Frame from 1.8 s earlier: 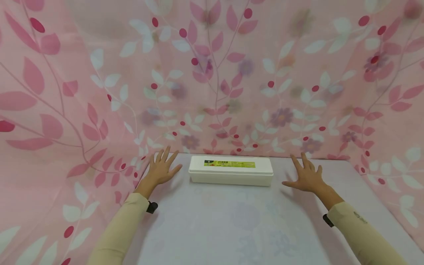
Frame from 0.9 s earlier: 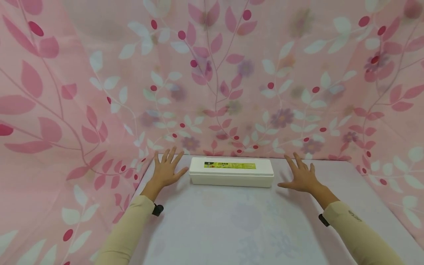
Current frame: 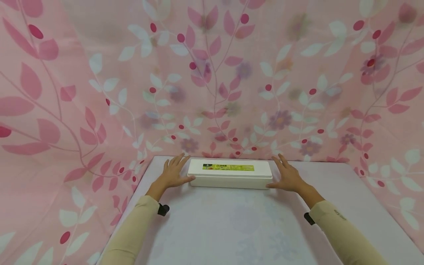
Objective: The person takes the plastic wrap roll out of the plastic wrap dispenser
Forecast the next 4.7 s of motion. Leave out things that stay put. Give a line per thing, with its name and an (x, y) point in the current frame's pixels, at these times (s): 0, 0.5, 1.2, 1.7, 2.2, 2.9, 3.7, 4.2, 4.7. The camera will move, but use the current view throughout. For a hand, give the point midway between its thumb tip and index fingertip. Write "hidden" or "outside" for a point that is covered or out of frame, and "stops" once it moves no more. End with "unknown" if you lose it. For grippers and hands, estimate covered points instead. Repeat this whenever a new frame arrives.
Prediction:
left hand: (191, 167) (192, 170) (196, 169) stops
right hand: (269, 171) (263, 171) (259, 172) stops

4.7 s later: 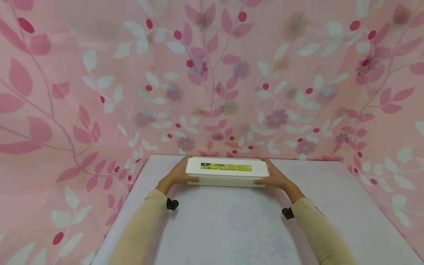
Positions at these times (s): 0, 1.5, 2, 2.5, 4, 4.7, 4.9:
white dispenser lid with green label: (227, 167) (227, 166) (228, 165) (228, 166) (225, 182) (224, 189) (224, 191)
left hand: (196, 169) (195, 166) (194, 164) (193, 167) (187, 184) (185, 191) (184, 192)
right hand: (256, 171) (256, 169) (259, 168) (260, 169) (259, 185) (259, 193) (259, 194)

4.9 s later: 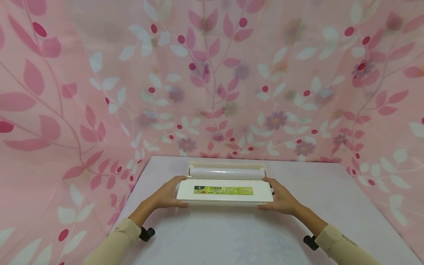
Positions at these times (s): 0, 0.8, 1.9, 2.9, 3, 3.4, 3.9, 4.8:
white dispenser lid with green label: (225, 191) (224, 197) (221, 199) stops
right hand: (259, 194) (258, 201) (255, 203) stops

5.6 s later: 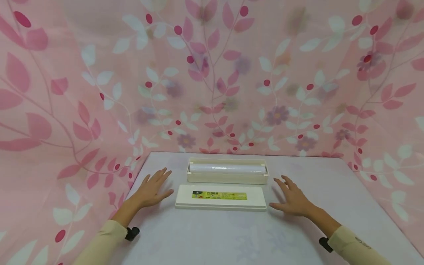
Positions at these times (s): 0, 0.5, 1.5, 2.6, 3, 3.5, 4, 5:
left hand: (170, 182) (167, 174) (178, 161) (196, 164) stops
right hand: (271, 193) (282, 178) (281, 168) (256, 163) (245, 163) (236, 167) stops

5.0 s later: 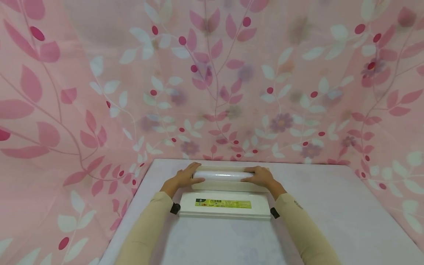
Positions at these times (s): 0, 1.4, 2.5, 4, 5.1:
plastic wrap roll: (229, 176) (229, 176) (229, 174) (230, 169) (250, 160)
right hand: (241, 176) (242, 177) (243, 176) (247, 173) (266, 169)

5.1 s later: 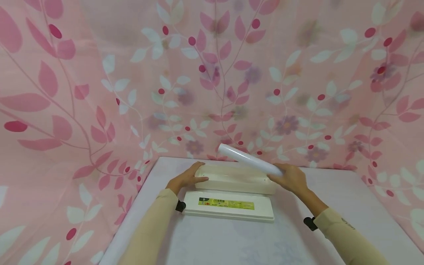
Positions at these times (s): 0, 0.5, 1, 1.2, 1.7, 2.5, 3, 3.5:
plastic wrap roll: (254, 161) (259, 160) (270, 158) (275, 161) (288, 167) (292, 179) (290, 184) (289, 185)
right hand: (271, 171) (276, 172) (285, 171) (289, 173) (301, 183) (305, 196) (303, 202) (302, 203)

